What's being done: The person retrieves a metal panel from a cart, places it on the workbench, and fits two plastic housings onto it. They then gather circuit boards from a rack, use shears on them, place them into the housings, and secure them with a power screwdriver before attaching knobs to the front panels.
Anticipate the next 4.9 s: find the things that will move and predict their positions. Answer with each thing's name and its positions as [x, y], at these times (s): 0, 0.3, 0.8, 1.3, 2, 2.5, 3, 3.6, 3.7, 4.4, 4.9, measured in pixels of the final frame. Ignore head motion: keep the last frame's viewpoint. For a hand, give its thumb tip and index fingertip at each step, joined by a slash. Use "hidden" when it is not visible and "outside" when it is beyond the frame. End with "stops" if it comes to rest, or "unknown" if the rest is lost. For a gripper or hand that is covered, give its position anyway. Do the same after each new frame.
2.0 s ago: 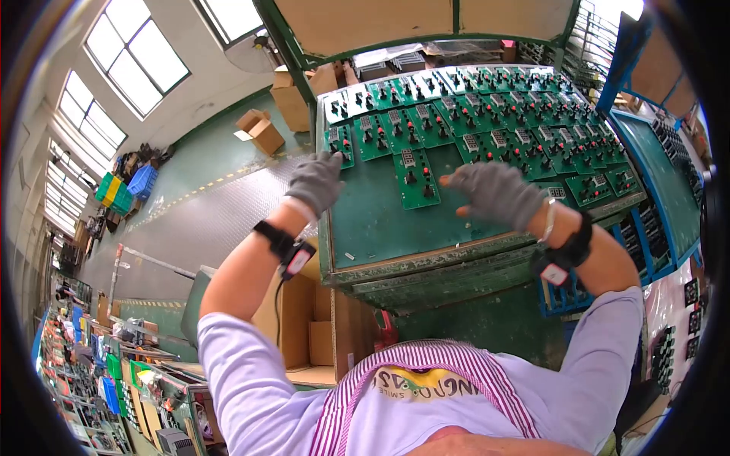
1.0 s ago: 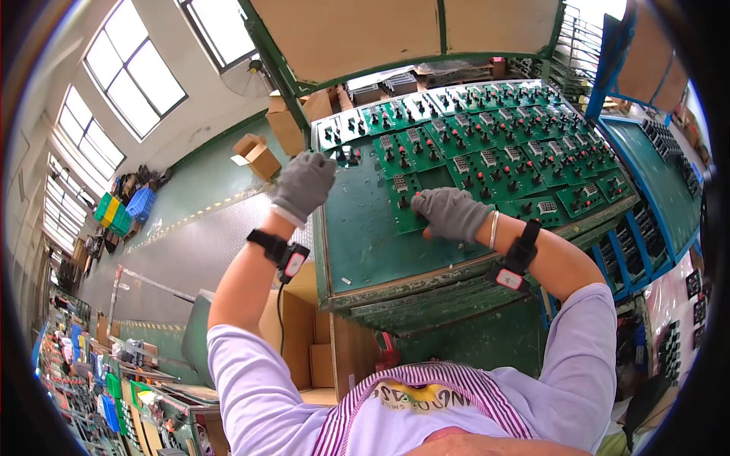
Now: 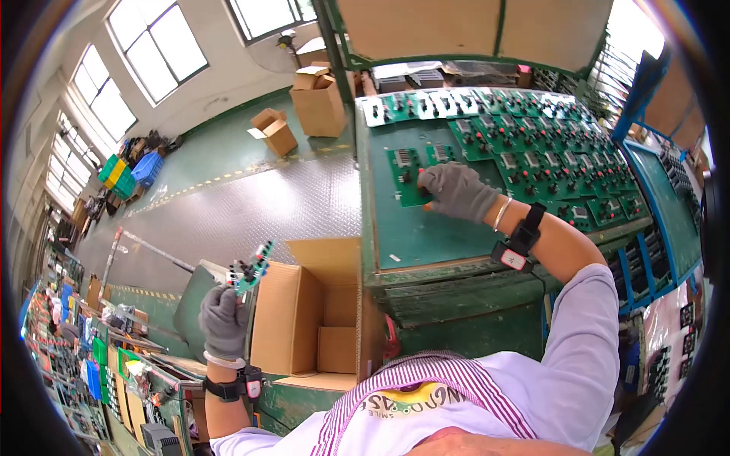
green circuit board: [234, 277] [214, 304] [210, 398] outside outside outside outside stops
green circuit board: [255, 266] [236, 292] [223, 380] [197, 416] outside outside outside stops
green circuit board: [406, 177] [411, 178] hidden hidden outside outside outside outside stops
green circuit board: [441, 157] hidden hidden hidden outside outside outside outside stops
left hand: [241, 300]/[234, 294] [234, 320]/[229, 315] [232, 403]/[225, 401] [204, 430]/[200, 431] outside outside outside outside outside outside outside
right hand: [433, 212]/[430, 182] [438, 204]/[424, 175] [440, 174]/[428, 151] [244, 268]/[212, 244] outside outside outside outside outside outside outside

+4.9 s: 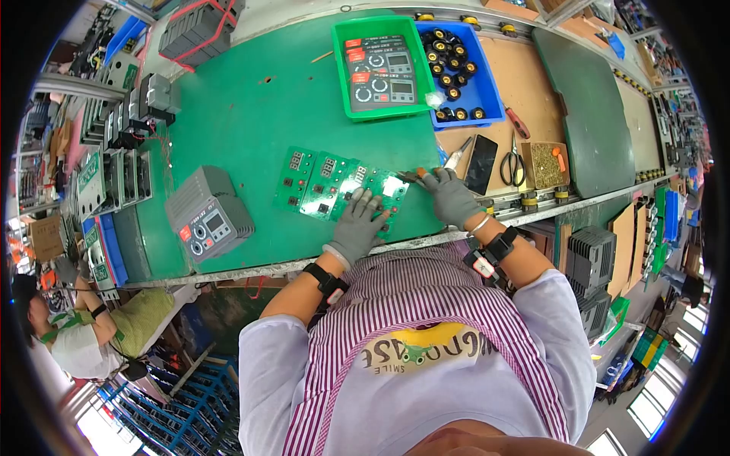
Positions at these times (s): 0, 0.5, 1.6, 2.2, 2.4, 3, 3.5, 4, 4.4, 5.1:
gray-handled cutting pliers: [416, 179] [381, 202] [385, 171] [351, 159] [349, 160] [319, 155] [270, 202] [320, 151] [350, 138] [479, 141]
left hand: [379, 240]/[387, 212] [382, 240]/[387, 212] [356, 229]/[357, 200] [334, 221]/[325, 192] [331, 222]/[326, 192] [332, 221]/[326, 190] [330, 213]/[325, 184] [330, 220]/[325, 188] [331, 217]/[328, 187] [374, 121]/[366, 106]
right hand: [436, 196]/[425, 174] [406, 209]/[392, 195] [403, 188]/[393, 167] [370, 172]/[356, 151] [371, 170]/[357, 152] [339, 169]/[324, 148] [304, 204]/[285, 187] [337, 167]/[326, 147] [374, 168]/[358, 144] [479, 160]/[485, 135]

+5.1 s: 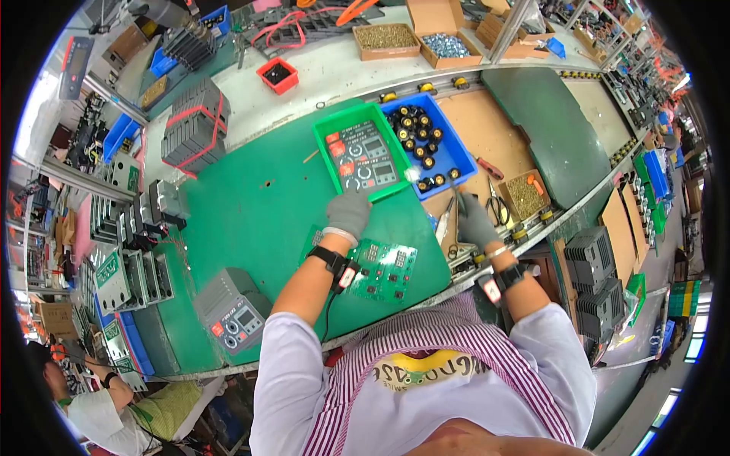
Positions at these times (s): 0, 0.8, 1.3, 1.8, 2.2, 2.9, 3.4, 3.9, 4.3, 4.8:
green circuit board: [316, 243] [319, 245] [324, 183] [319, 189] stops
green circuit board: [337, 261] [345, 254] [341, 201] [335, 207] stops
green circuit board: [367, 270] [372, 264] [359, 221] [352, 226] stops
green circuit board: [396, 274] [398, 270] [374, 247] [368, 245] stops
gray-handled cutting pliers: [459, 199] [405, 203] stops
green plastic bin of panel labels: [362, 154] [340, 119] stops
left hand: [368, 209]/[359, 197] [356, 277]/[327, 251] [339, 223]/[326, 188] [373, 346]/[351, 331] [401, 439]/[393, 436] outside unknown
right hand: [463, 217]/[462, 193] [419, 285]/[398, 268] [386, 252]/[372, 231] [393, 338]/[375, 336] [408, 426]/[396, 436] outside unknown

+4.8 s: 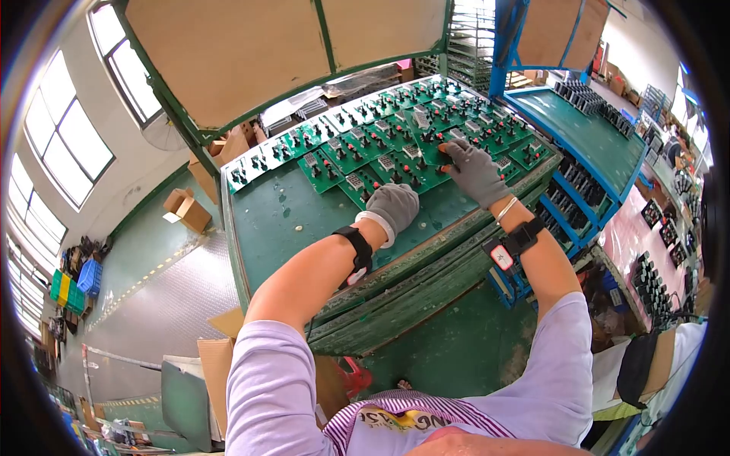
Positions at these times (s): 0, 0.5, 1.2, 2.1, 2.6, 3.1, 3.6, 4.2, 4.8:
green circuit board: [362, 188] [293, 258] [265, 269] [199, 427] outside hidden hidden hidden hidden
green circuit board: [394, 171] [330, 251] [300, 268] [220, 448] outside hidden hidden hidden hidden
green circuit board: [428, 132] [393, 176] [387, 177] [358, 455] hidden hidden hidden hidden hidden
green circuit board: [421, 165] [421, 165] [415, 159] outside hidden hidden hidden hidden hidden
left hand: [398, 204]/[396, 200] [309, 287]/[311, 284] [280, 303]/[280, 300] [203, 435]/[199, 439] outside unknown
right hand: [447, 168]/[444, 148] [417, 199]/[406, 181] [414, 201]/[409, 175] outside unknown

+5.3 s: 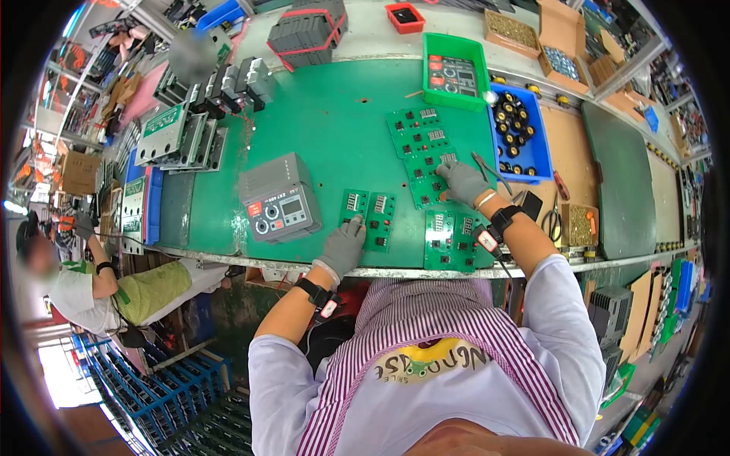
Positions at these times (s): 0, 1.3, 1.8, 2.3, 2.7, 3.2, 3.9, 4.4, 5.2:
gray-handled cutting pliers: [488, 171] [488, 171] [488, 171] [494, 185] [498, 197] [504, 214] [483, 253] [453, 213] [453, 228]
left hand: [358, 249]/[361, 227] [366, 257]/[365, 232] [358, 253]/[363, 241] [379, 251]/[366, 221] [422, 263]/[422, 233] [461, 263]/[472, 248] [461, 265]/[469, 245] [438, 265]/[444, 247] [436, 259]/[439, 249]
right hand: [447, 193]/[443, 174] [399, 251]/[393, 233] [393, 251]/[384, 230] [452, 192]/[453, 173] [485, 184]/[490, 164] [510, 223]/[502, 206] [499, 248]/[493, 234] [473, 215]/[458, 201] [476, 233]/[479, 223]

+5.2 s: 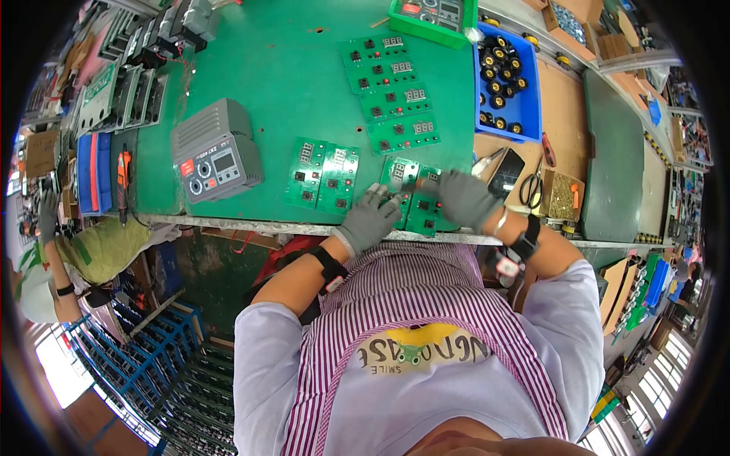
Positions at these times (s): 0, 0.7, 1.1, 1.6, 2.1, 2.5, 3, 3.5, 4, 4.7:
gray-handled cutting pliers: [415, 188] [358, 153] [354, 167] [327, 144] [283, 209] [324, 208] [336, 236] [393, 198] [463, 86] [460, 91]
green plastic bin of panel labels: [433, 16] [433, 16] [433, 16] [433, 16] [433, 16] [433, 16] [433, 16] [433, 16] [433, 16] outside
left hand: [392, 222]/[397, 211] [342, 217]/[336, 186] [337, 214]/[337, 187] [337, 212]/[338, 186] [337, 211]/[337, 185] [285, 228]/[280, 213] [307, 240]/[297, 231] [350, 213]/[341, 206] [320, 203]/[312, 201] [336, 228]/[335, 234]
right hand: [442, 200]/[447, 188] [388, 162]/[373, 140] [382, 178]/[369, 158] [357, 155]/[339, 134] [325, 207]/[306, 194] [365, 217]/[336, 196] [374, 254]/[339, 229] [433, 211]/[394, 192] [468, 103]/[470, 86] [469, 35]/[479, 36]

